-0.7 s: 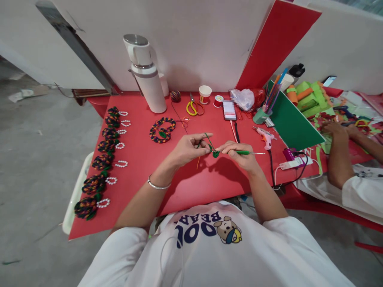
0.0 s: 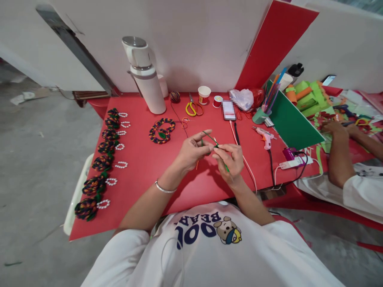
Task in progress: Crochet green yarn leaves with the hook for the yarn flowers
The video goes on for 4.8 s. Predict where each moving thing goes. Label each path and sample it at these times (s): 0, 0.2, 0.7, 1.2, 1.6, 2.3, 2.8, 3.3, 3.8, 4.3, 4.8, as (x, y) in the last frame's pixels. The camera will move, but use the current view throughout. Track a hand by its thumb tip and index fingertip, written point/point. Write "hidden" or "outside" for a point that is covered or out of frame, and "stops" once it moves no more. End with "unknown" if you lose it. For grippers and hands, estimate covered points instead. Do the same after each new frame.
green-handled crochet hook: (224, 164) (234, 161) (240, 154) (242, 156) (231, 165) (233, 161) (233, 164) (239, 162) (244, 159) (242, 152) (243, 157)
green crocheted leaf piece: (216, 147) (213, 150) (216, 151) (218, 152) (218, 148) (214, 148) (210, 153) (209, 155) (209, 161) (209, 160) (206, 158)
left hand: (216, 147)/(211, 130) (213, 150)/(212, 135) (216, 153)/(218, 135) (222, 153)/(216, 130) (224, 150)/(215, 129) (220, 151)/(210, 127) (212, 156)/(212, 134) (211, 157)/(213, 136) (209, 163)/(217, 145) (209, 163)/(218, 145) (205, 160)/(216, 145)
right hand: (214, 157)/(212, 151) (218, 158)/(214, 154) (230, 152)/(223, 152) (230, 153)/(224, 153) (218, 157)/(215, 152) (215, 157)/(212, 151) (215, 164)/(211, 157) (220, 167)/(216, 158) (227, 168)/(219, 161) (227, 157)/(220, 157) (225, 164)/(220, 161)

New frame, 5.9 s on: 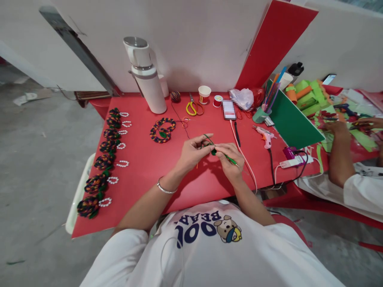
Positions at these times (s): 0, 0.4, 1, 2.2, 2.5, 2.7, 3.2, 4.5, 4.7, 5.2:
green-handled crochet hook: (230, 160) (228, 161) (240, 146) (238, 147) (238, 144) (237, 141) (236, 140) (233, 147) stops
green crocheted leaf piece: (214, 151) (215, 144) (215, 147) (215, 146) (216, 144) (215, 142) (212, 143) stops
left hand: (216, 147)/(214, 135) (218, 144)/(216, 135) (212, 142)/(211, 133) (216, 150)/(212, 129) (215, 147)/(211, 128) (212, 142)/(209, 128) (209, 142)/(208, 129) (208, 137)/(206, 128) (209, 137)/(206, 129) (212, 141)/(206, 129)
right hand: (217, 153)/(214, 149) (219, 152)/(216, 146) (228, 146)/(222, 146) (225, 144)/(219, 145) (226, 142)/(220, 142) (225, 139)/(219, 141) (223, 141)/(218, 143) (217, 145)/(214, 147) stops

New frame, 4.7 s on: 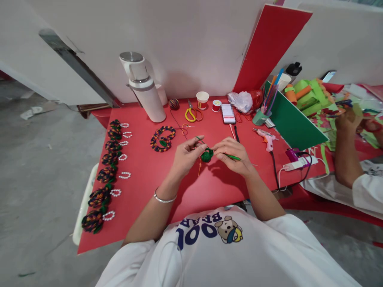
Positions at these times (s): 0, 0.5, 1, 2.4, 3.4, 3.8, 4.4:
green-handled crochet hook: (233, 157) (232, 159) (225, 165) (233, 157) (236, 154) stops
left hand: (208, 147)/(205, 137) (211, 151)/(205, 137) (212, 147)/(205, 134) (214, 152)/(209, 139) (215, 153)/(211, 138) (222, 159)/(215, 135) (224, 159)/(216, 136)
right hand: (216, 155)/(213, 157) (216, 156)/(213, 157) (212, 158)/(209, 154) (220, 155)/(215, 154) (225, 150)/(218, 150) (226, 149)/(218, 149) (227, 147)/(219, 148)

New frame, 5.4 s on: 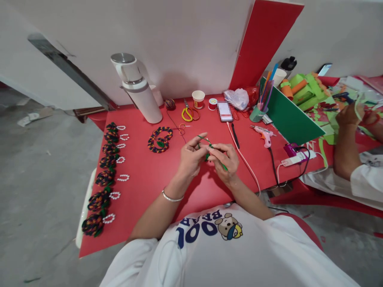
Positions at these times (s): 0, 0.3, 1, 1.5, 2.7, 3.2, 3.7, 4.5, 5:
green-handled crochet hook: (223, 165) (231, 161) (237, 159) (238, 160) (240, 158) (237, 151) (238, 159) (237, 153) (237, 152)
green crocheted leaf piece: (209, 147) (210, 155) (210, 156) (210, 158) (208, 161) (204, 160) (201, 160) (201, 157) (205, 156)
left hand: (213, 148)/(208, 134) (209, 153)/(209, 139) (209, 154)/(211, 141) (211, 155)/(211, 142) (208, 158)/(213, 145) (205, 159)/(213, 146) (200, 158)/(210, 146) (202, 156)/(210, 143) (209, 155)/(210, 140)
right hand: (209, 158)/(207, 151) (216, 162)/(212, 155) (220, 163)/(214, 157) (219, 166)/(214, 159) (223, 163)/(217, 158) (222, 154)/(215, 154) (218, 164)/(212, 160) (224, 152)/(218, 152) (225, 148)/(220, 149)

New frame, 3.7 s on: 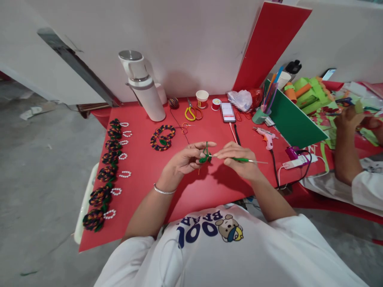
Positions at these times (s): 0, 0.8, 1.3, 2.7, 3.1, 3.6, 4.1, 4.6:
green-handled crochet hook: (241, 159) (241, 154) (241, 153) (229, 165) (225, 167) (229, 163) (236, 153) (237, 151)
green crocheted leaf piece: (204, 159) (204, 156) (208, 156) (209, 145) (208, 144) (206, 146) (208, 147) (209, 149)
left hand: (204, 158)/(213, 146) (205, 155)/(213, 142) (212, 154)/(213, 140) (208, 146)/(205, 136) (209, 145)/(202, 134) (208, 142)/(203, 133) (211, 147)/(206, 131) (213, 148)/(205, 130)
right hand: (221, 163)/(216, 160) (228, 152)/(221, 152) (229, 148)/(223, 149) (213, 160)/(210, 154) (211, 160)/(207, 155) (214, 158)/(210, 155) (226, 148)/(219, 146) (228, 146)/(220, 146)

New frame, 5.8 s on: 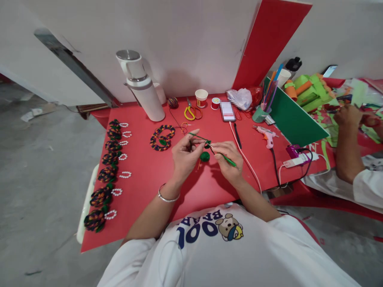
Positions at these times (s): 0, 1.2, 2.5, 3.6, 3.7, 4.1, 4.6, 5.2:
green-handled crochet hook: (229, 160) (227, 162) (236, 153) (228, 158) (222, 161) (205, 158) (192, 142) (198, 144)
green crocheted leaf piece: (208, 144) (209, 146) (210, 151) (206, 153) (203, 153) (186, 154) (174, 138) (178, 138)
small stitch marker: (189, 124) (189, 124) (189, 124) (189, 124) (189, 124) (189, 124) (189, 124) (202, 135)
left hand: (207, 143)/(200, 131) (208, 145)/(200, 129) (214, 151)/(209, 133) (208, 146)/(203, 138) (204, 146)/(200, 140) (188, 147)/(184, 144) (176, 131)/(173, 130) (181, 131)/(177, 130)
right hand: (215, 154)/(211, 151) (215, 156)/(209, 153) (225, 150)/(216, 148) (214, 155)/(209, 149) (207, 159)/(205, 148) (195, 128)/(191, 126) unknown

